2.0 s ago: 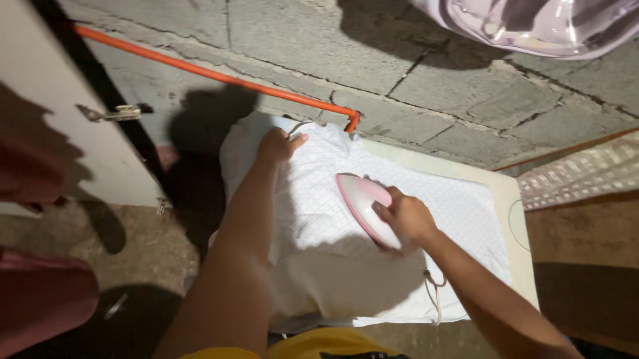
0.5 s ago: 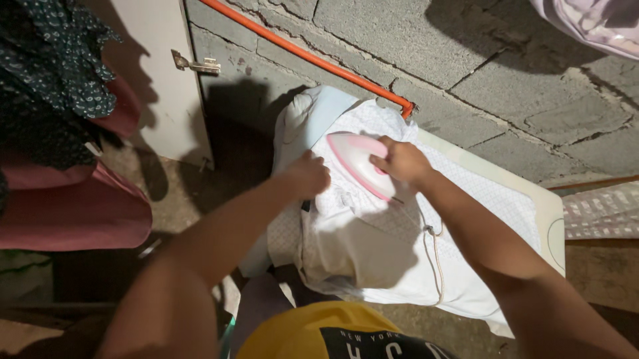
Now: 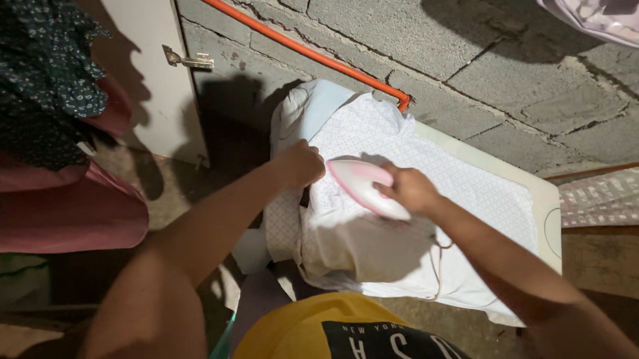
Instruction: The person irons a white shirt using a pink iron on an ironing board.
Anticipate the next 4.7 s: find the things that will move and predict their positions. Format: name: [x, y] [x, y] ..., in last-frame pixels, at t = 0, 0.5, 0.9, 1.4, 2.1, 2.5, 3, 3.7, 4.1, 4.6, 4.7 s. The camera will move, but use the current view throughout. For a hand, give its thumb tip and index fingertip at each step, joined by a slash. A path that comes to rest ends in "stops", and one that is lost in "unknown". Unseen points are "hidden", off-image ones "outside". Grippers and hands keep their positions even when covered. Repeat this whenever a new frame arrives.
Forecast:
pink and white iron: [367, 187] [390, 213] [368, 217] [366, 222] [356, 155] [337, 169] [365, 190] [389, 228] [341, 166] [427, 185] [441, 188]
left hand: [305, 178]/[300, 181] [307, 175]/[304, 179] [303, 190]/[302, 192] [308, 191]/[302, 192] [300, 189]/[300, 188] [301, 186]/[298, 188] [303, 184]/[300, 187] [303, 184]/[304, 185] [312, 180]/[309, 179] [308, 177]/[306, 177] [309, 172]/[307, 171]
right hand: [377, 189]/[379, 173] [401, 216]/[396, 198] [384, 223]/[382, 205] [380, 228]/[376, 208] [360, 146]/[370, 135] [338, 163]/[342, 143] [370, 188]/[375, 169] [390, 228]/[394, 214] [349, 160]/[354, 142] [427, 178]/[439, 171] [446, 179]/[458, 175]

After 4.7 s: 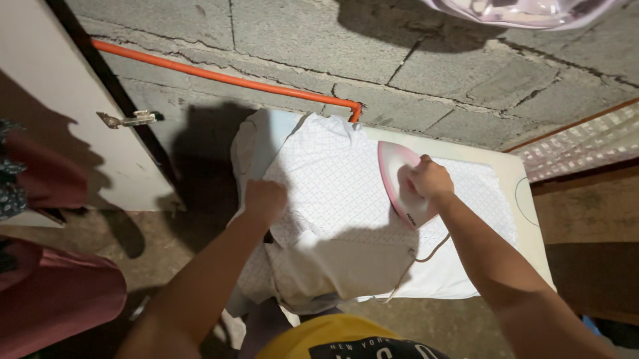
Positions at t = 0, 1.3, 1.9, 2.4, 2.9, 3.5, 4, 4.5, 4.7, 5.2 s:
pink and white iron: [407, 183] [478, 226] [511, 249] [518, 259] [451, 221] [361, 211] [352, 191] [349, 189] [346, 163] [336, 166]
white patterned shirt: [373, 219] [360, 224] [363, 229] [359, 233] [363, 237] [383, 233] [383, 231] [379, 230] [381, 233] [380, 236]
left hand: [278, 197]/[276, 196] [256, 207]/[237, 208] [265, 252]/[256, 246] [267, 262]/[252, 263] [306, 171]/[296, 175] [322, 148]/[306, 142] [310, 124]/[306, 123] [308, 124]/[304, 124] [308, 124]/[305, 125] [308, 137]/[303, 139]
right hand: [409, 174]/[420, 167] [496, 228]/[497, 234] [528, 251]/[529, 253] [539, 259]/[542, 263] [469, 214]/[469, 199] [367, 199]/[375, 197] [360, 175]/[370, 175] [355, 176]/[362, 173] [352, 152]/[366, 146] [340, 155]/[353, 147]

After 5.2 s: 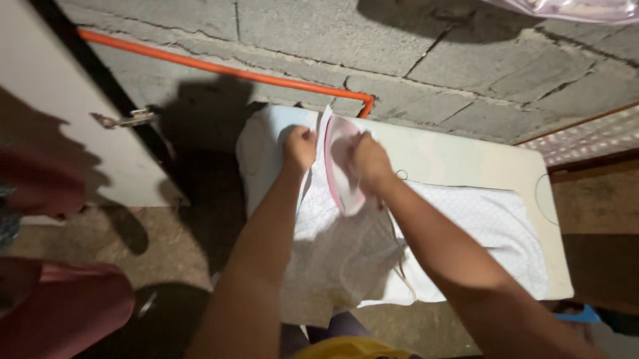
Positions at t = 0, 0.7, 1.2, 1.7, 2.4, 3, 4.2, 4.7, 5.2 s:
pink and white iron: [345, 165] [326, 158] [330, 167] [329, 168] [333, 160] [380, 228] [354, 164] [348, 163] [341, 172]
left hand: [313, 132]/[308, 133] [294, 192]/[289, 195] [296, 190]/[293, 195] [297, 186]/[294, 190] [295, 203]/[292, 205] [313, 157]/[301, 159] [303, 156]/[301, 161] [306, 127]/[303, 131] [304, 129]/[302, 131]
right hand: [350, 153]/[363, 144] [331, 147]/[341, 130] [329, 164]/[343, 147] [331, 172]/[342, 145] [336, 148]/[347, 134] [383, 211]/[393, 204] [363, 148]/[378, 146] [354, 139]/[365, 140] [345, 156]/[357, 151]

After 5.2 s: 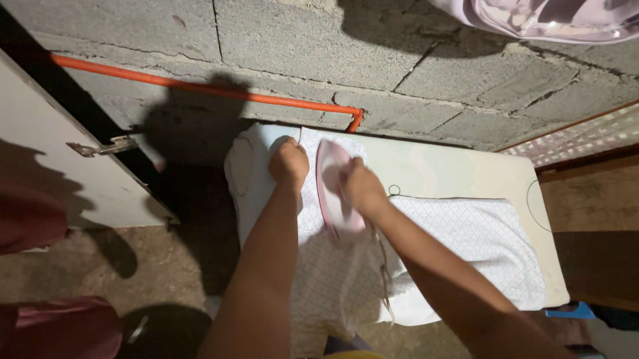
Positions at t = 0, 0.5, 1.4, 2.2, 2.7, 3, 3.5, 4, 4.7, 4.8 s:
pink and white iron: [338, 189] [337, 200] [320, 153] [315, 219] [328, 191] [363, 236] [353, 183] [360, 220] [365, 217] [362, 207]
left hand: [299, 145]/[297, 147] [312, 202]/[299, 206] [302, 220]/[296, 227] [296, 227]/[291, 233] [294, 208]/[285, 213] [305, 170]/[292, 174] [296, 168]/[293, 171] [354, 141]/[355, 141] [362, 138]/[357, 130] [355, 135]/[346, 128]
right hand: [342, 173]/[354, 167] [338, 193]/[352, 175] [319, 143]/[332, 122] [316, 214]/[326, 194] [330, 173]/[340, 167] [368, 219]/[376, 212] [361, 170]/[373, 166] [369, 212]/[383, 203] [376, 202]/[387, 200] [372, 190]/[382, 191]

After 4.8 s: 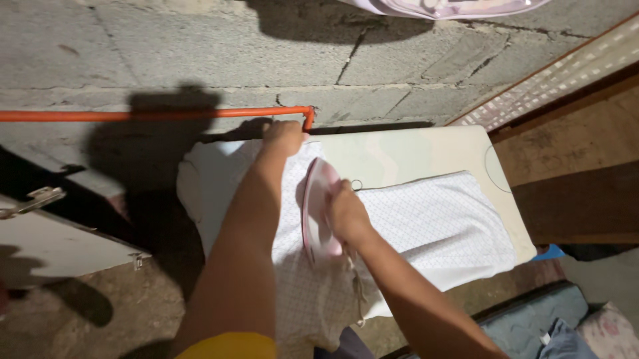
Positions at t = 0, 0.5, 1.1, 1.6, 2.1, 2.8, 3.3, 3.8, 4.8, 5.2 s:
pink and white iron: [323, 210] [313, 221] [302, 207] [291, 165] [287, 227] [286, 198] [276, 221] [329, 220] [307, 196] [288, 179]
white patterned shirt: [365, 241] [358, 241] [356, 243] [358, 245] [355, 250] [345, 250] [353, 248] [358, 243] stops
left hand: [307, 137]/[297, 132] [257, 143]/[249, 141] [256, 140]/[247, 140] [255, 178]/[251, 178] [263, 239]/[261, 237] [272, 261]/[259, 263] [268, 269]/[263, 268] [267, 214]/[262, 220] [262, 217]/[257, 217] [265, 219]/[261, 221]
right hand: [329, 192]/[341, 190] [314, 204]/[327, 195] [301, 193]/[315, 179] [289, 147]/[300, 135] [286, 213]/[295, 197] [282, 196]/[293, 176] [276, 216]/[282, 192] [330, 211]/[339, 191] [307, 191]/[318, 167] [290, 171]/[299, 150]

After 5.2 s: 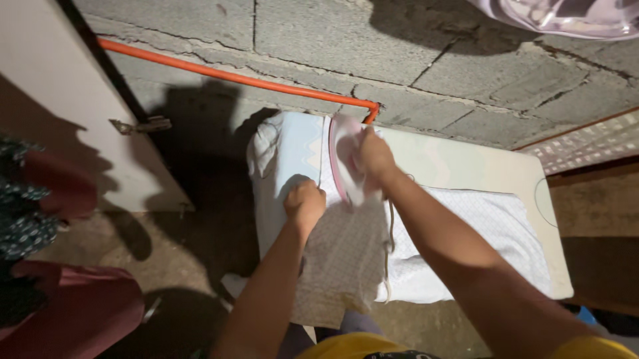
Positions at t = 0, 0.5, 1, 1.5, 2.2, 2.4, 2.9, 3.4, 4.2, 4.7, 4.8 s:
pink and white iron: [349, 160] [342, 189] [342, 191] [374, 174] [392, 211] [392, 196] [390, 185] [385, 199] [358, 159] [348, 161] [347, 154]
right hand: [354, 152]/[366, 136] [345, 182]/[356, 166] [343, 186]/[357, 172] [380, 162]/[394, 150] [398, 195]/[411, 182] [398, 178]/[409, 167] [397, 167]/[405, 155] [389, 184]/[399, 167] [364, 142]/[373, 133] [353, 142]/[361, 134] [351, 134]/[359, 126]

